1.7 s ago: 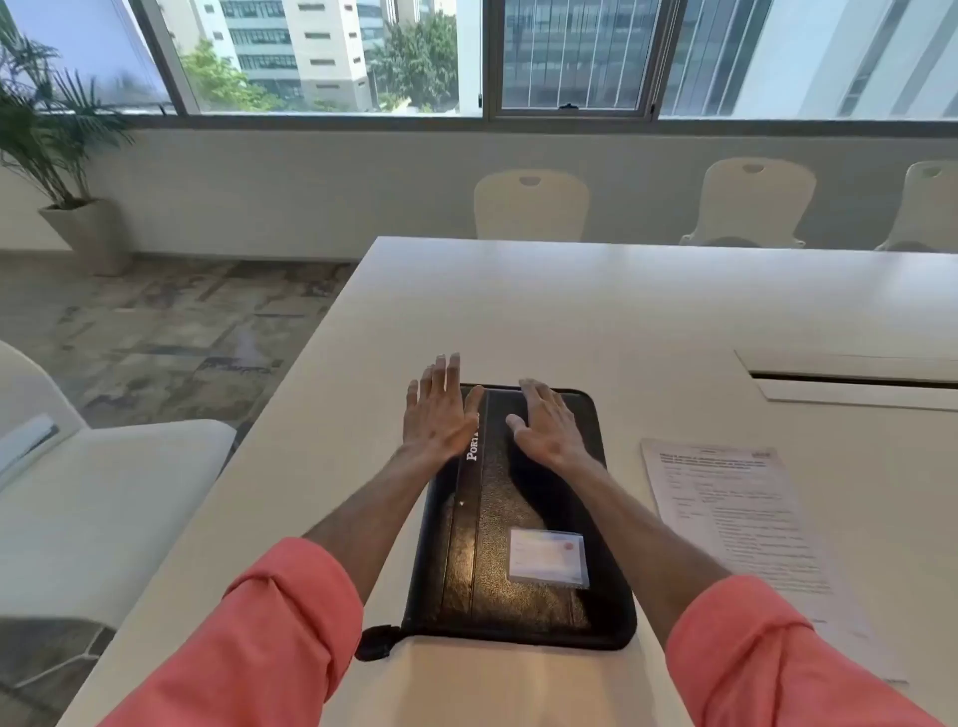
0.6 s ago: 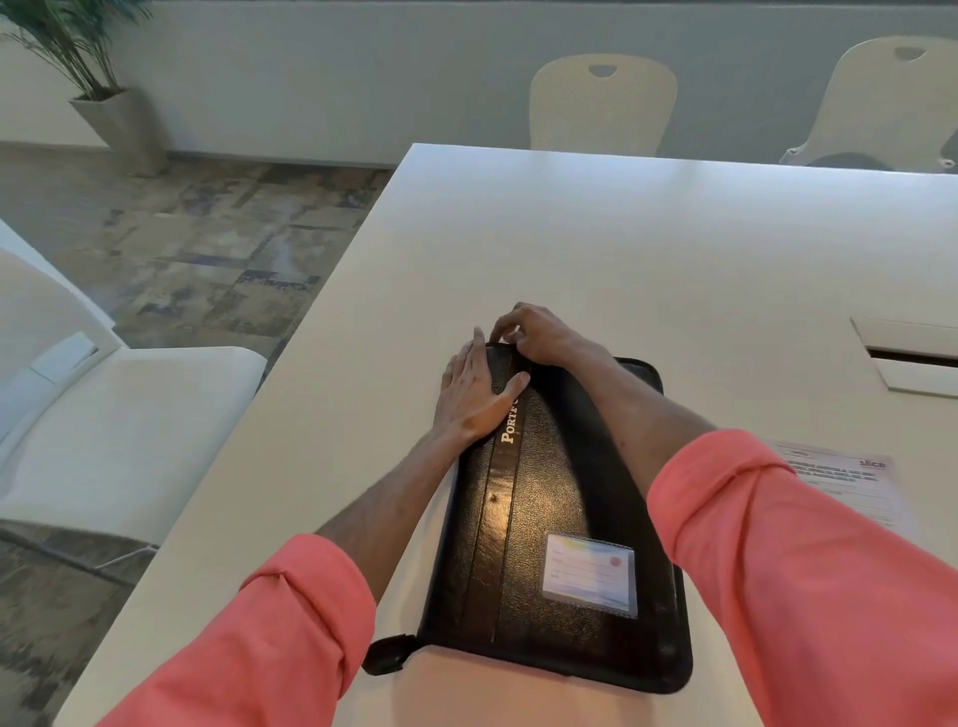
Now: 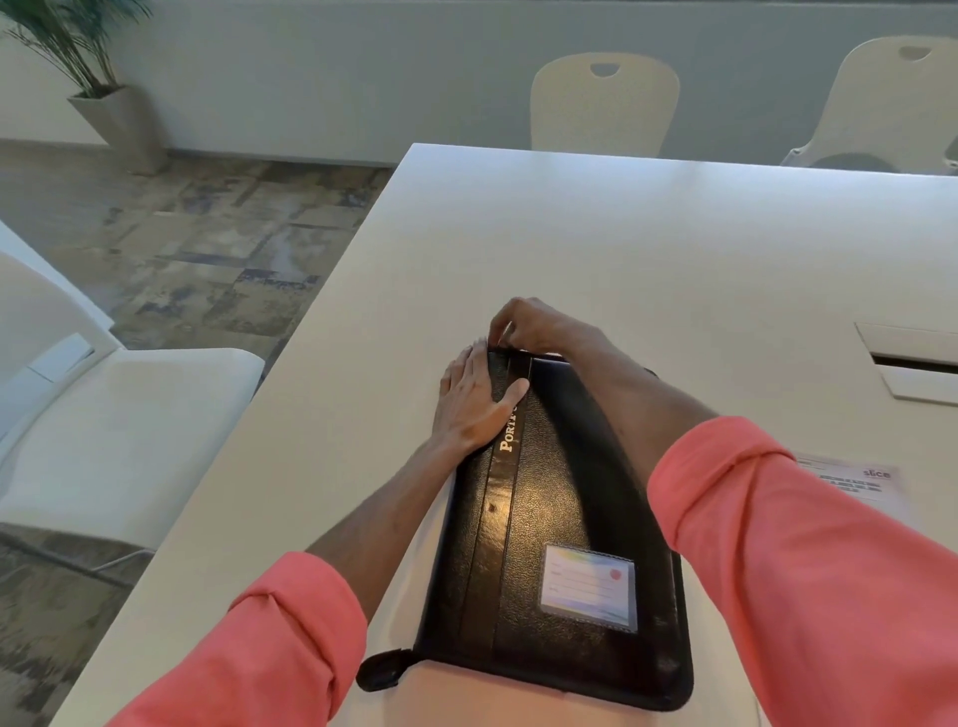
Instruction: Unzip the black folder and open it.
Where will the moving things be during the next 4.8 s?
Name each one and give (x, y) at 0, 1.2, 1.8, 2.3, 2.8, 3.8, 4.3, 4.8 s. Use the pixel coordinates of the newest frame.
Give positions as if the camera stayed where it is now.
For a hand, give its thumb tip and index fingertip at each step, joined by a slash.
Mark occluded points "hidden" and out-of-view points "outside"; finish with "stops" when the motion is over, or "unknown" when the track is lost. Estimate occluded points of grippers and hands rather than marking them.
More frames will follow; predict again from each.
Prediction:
left hand: (521, 377)/(480, 336) (524, 380)/(505, 338) (523, 382)/(503, 344) (535, 409)/(528, 374) (533, 480)/(526, 422) (530, 490)/(512, 436) (528, 485)/(509, 436) (498, 541)/(498, 474)
right hand: (516, 338)/(498, 349) (656, 365)/(647, 372) (689, 423)/(679, 424) (685, 453)/(681, 457) (686, 482)/(685, 481) (699, 709)/(697, 709) (588, 724)/(593, 722) (546, 711)/(553, 716)

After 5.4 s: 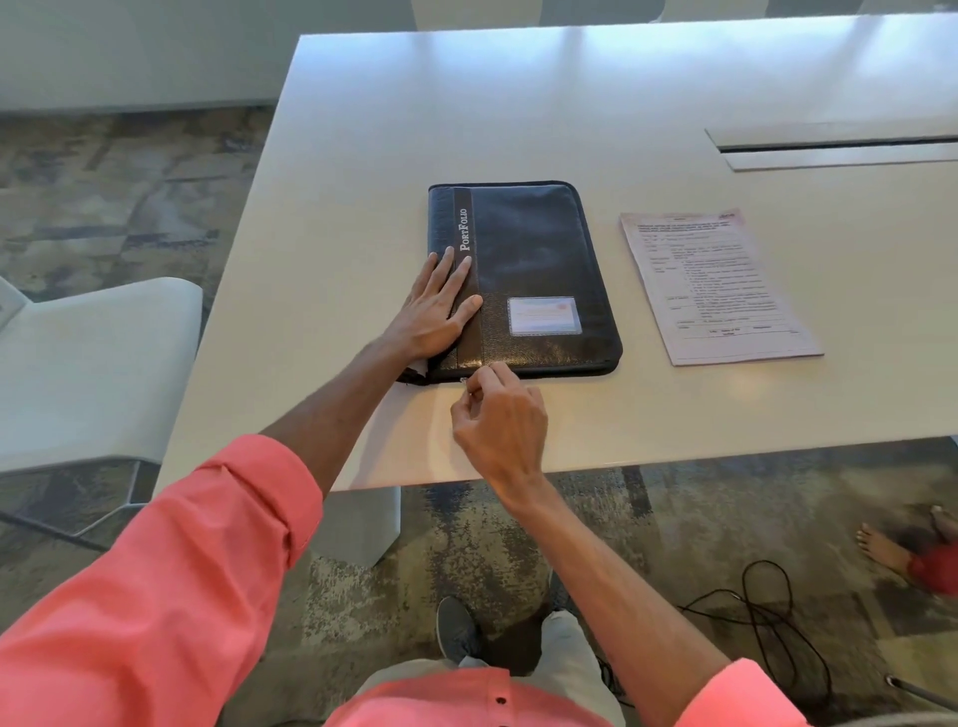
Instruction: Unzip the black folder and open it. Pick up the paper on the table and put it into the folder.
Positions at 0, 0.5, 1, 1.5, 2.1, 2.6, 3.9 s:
black zip folder: (515, 279) (515, 279) (514, 280) (530, 280) (541, 258) (469, 251) (436, 290)
left hand: (477, 297)/(463, 258) (476, 297)/(463, 258) (482, 300)/(440, 254) (499, 300)/(454, 253) (496, 233)/(459, 192) (426, 70)/(418, 32) (312, 249)/(272, 233)
right hand: (467, 398)/(470, 397) (418, 406)/(421, 401) (517, 334)/(518, 344) (607, 300)/(634, 300) (610, 231)/(612, 250) (443, 128)/(420, 150) (407, 292)/(411, 253)

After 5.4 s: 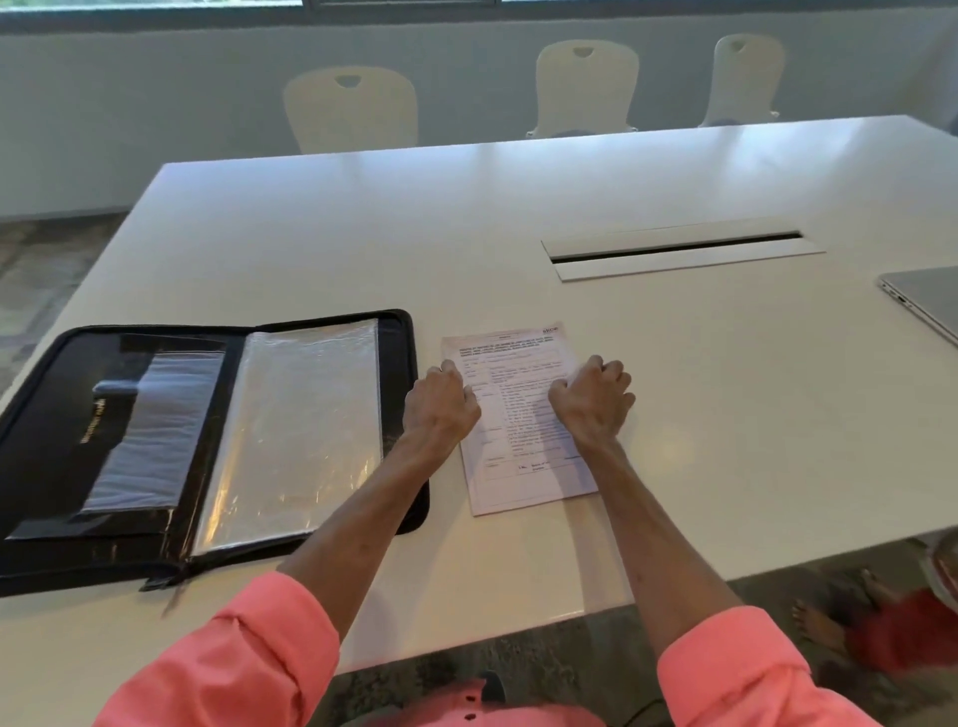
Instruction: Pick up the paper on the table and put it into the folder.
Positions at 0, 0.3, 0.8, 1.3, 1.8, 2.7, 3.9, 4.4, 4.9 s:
printed paper sheets: (521, 417) (525, 413) (533, 412) (534, 361) (551, 275) (486, 289) (254, 315) (332, 219) (349, 219)
left hand: (464, 383)/(447, 374) (467, 384)/(449, 364) (469, 386)/(450, 368) (478, 327)/(451, 319) (475, 254)/(481, 240) (430, 315)/(445, 299) (250, 329)/(263, 318) (243, 331)/(255, 320) (303, 360)/(302, 326)
right hand: (564, 385)/(591, 375) (568, 377)/(580, 379) (573, 380)/(576, 374) (578, 335)/(585, 330) (591, 279)/(587, 266) (539, 339)/(526, 313) (346, 313)/(348, 309) (400, 260)/(401, 256) (412, 261)/(417, 250)

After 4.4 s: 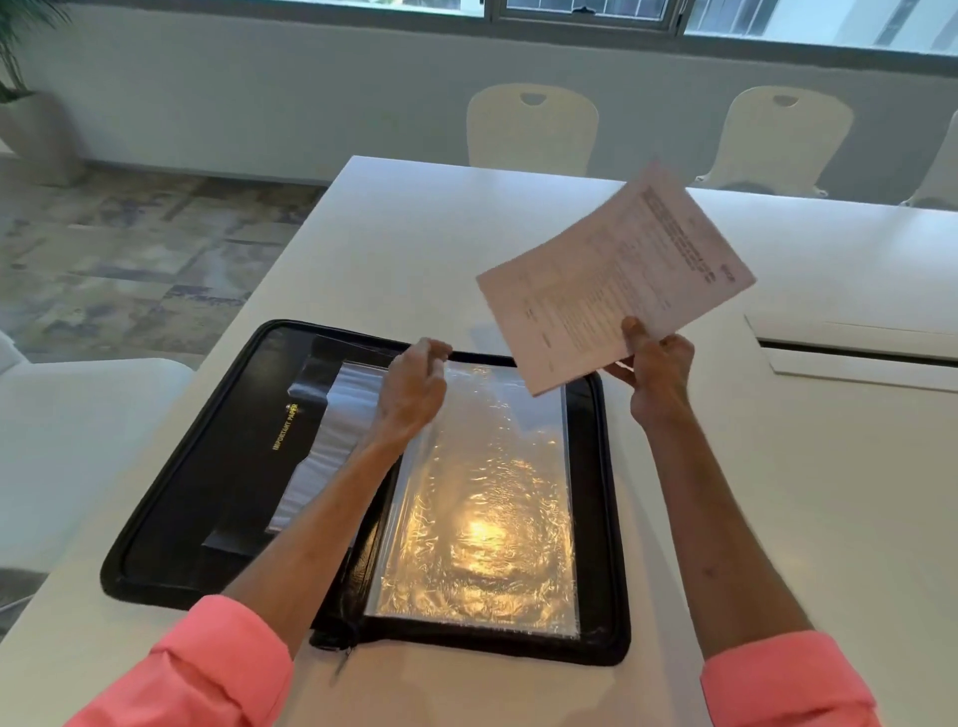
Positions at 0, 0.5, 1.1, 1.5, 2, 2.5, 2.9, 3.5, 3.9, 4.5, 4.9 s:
printed paper sheets: (614, 282) (630, 286) (639, 256) (587, 236) (563, 236) (541, 252) (536, 286) (530, 298) (526, 296) (524, 291) (523, 288)
left hand: (437, 361)/(448, 349) (489, 405)/(494, 367) (489, 404)/(490, 379) (494, 408)/(500, 361) (497, 408)/(496, 365) (496, 405)/(495, 361) (484, 375)/(477, 362) (435, 355)/(439, 352) (431, 355)/(435, 351) (431, 350)/(429, 339) (432, 352)/(434, 342)
right hand: (624, 322)/(626, 317) (636, 325)/(645, 314) (642, 300)/(651, 290) (603, 278)/(602, 270) (586, 273)/(585, 269) (571, 279)/(569, 275) (570, 303)/(566, 300) (564, 312)/(558, 307) (562, 304)/(555, 299) (560, 299)/(552, 293) (560, 296)/(554, 290)

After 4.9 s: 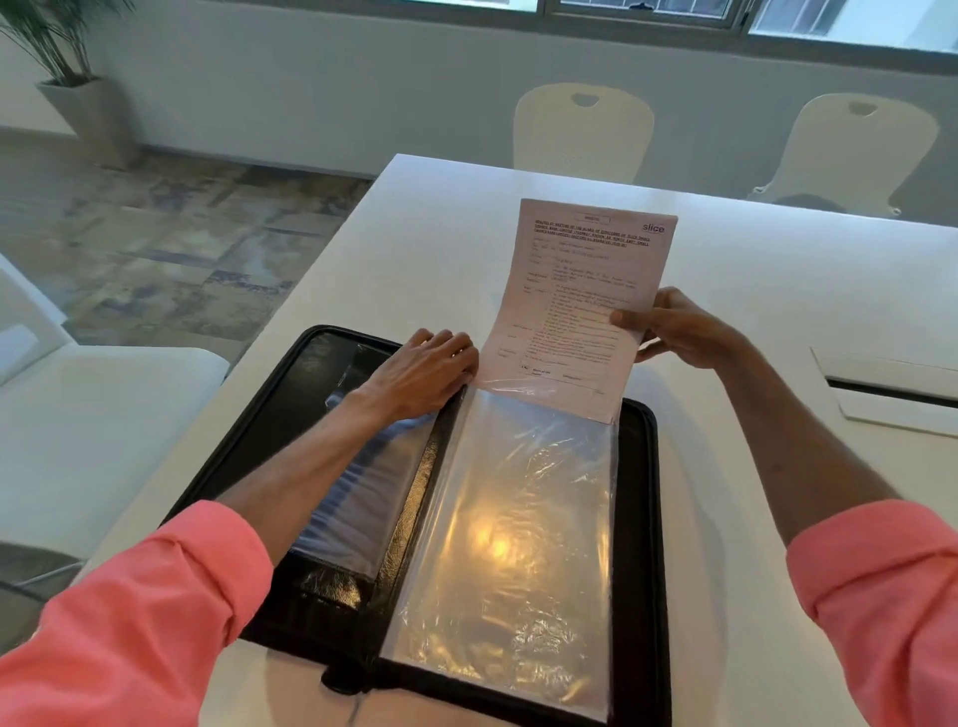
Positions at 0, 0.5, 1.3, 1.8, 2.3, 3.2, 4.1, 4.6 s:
printed paper sheets: (572, 309) (585, 306) (569, 329) (562, 345) (552, 384) (541, 428) (535, 470) (525, 512)
left hand: (471, 371)/(472, 360) (491, 381)/(496, 380) (499, 379)/(500, 376) (593, 400)/(588, 393) (577, 390)/(575, 387) (549, 398)/(550, 390) (533, 390)/(532, 383) (534, 388)/(534, 380)
right hand: (612, 320)/(605, 312) (621, 315)/(612, 305) (606, 331)/(596, 323) (597, 345)/(593, 335) (591, 344)/(588, 346) (609, 357)/(600, 346) (587, 366)/(586, 367) (573, 390)/(566, 391)

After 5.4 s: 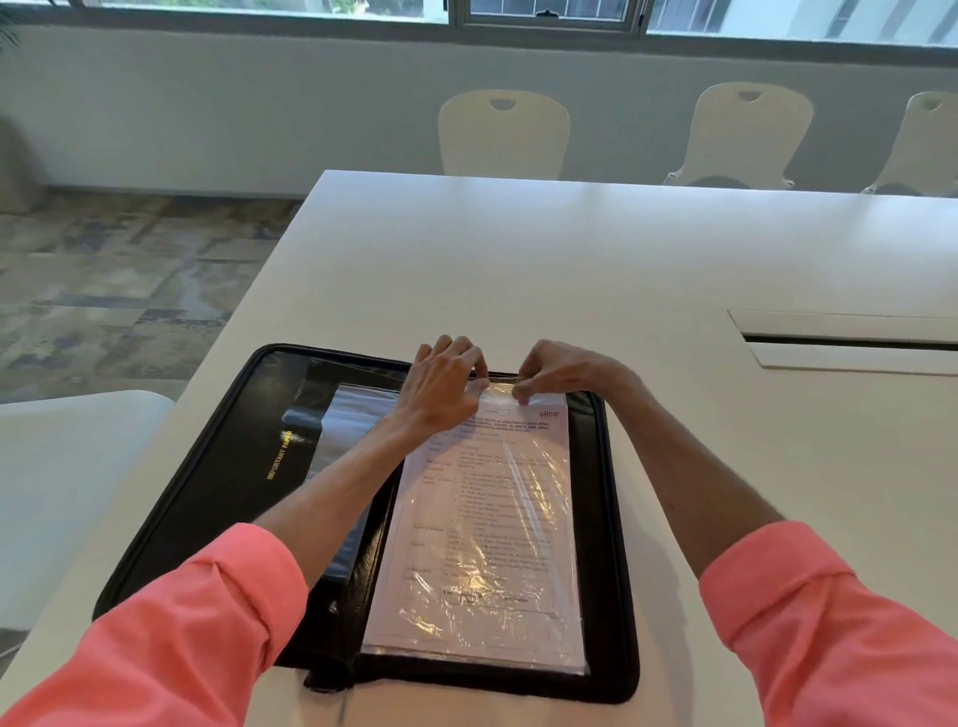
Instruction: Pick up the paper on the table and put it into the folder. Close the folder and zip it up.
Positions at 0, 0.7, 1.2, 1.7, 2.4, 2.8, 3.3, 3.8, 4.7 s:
black zip folder: (380, 514) (380, 514) (380, 514) (380, 514) (388, 521) (370, 534) (380, 559) (504, 507) (522, 507)
left hand: (484, 380)/(481, 372) (477, 396)/(470, 369) (452, 479)/(438, 434) (312, 499)/(297, 449) (183, 492)/(173, 462) (109, 426)/(132, 383) (222, 385)/(247, 332) (474, 489)/(487, 428) (515, 505)/(515, 451)
right hand: (519, 396)/(531, 403) (565, 375)/(570, 354) (486, 424)/(495, 407) (350, 472)/(371, 447) (242, 497)/(281, 446) (249, 450)/(281, 436) (362, 381)/(345, 409) (556, 414)/(554, 431) (552, 487)/(570, 446)

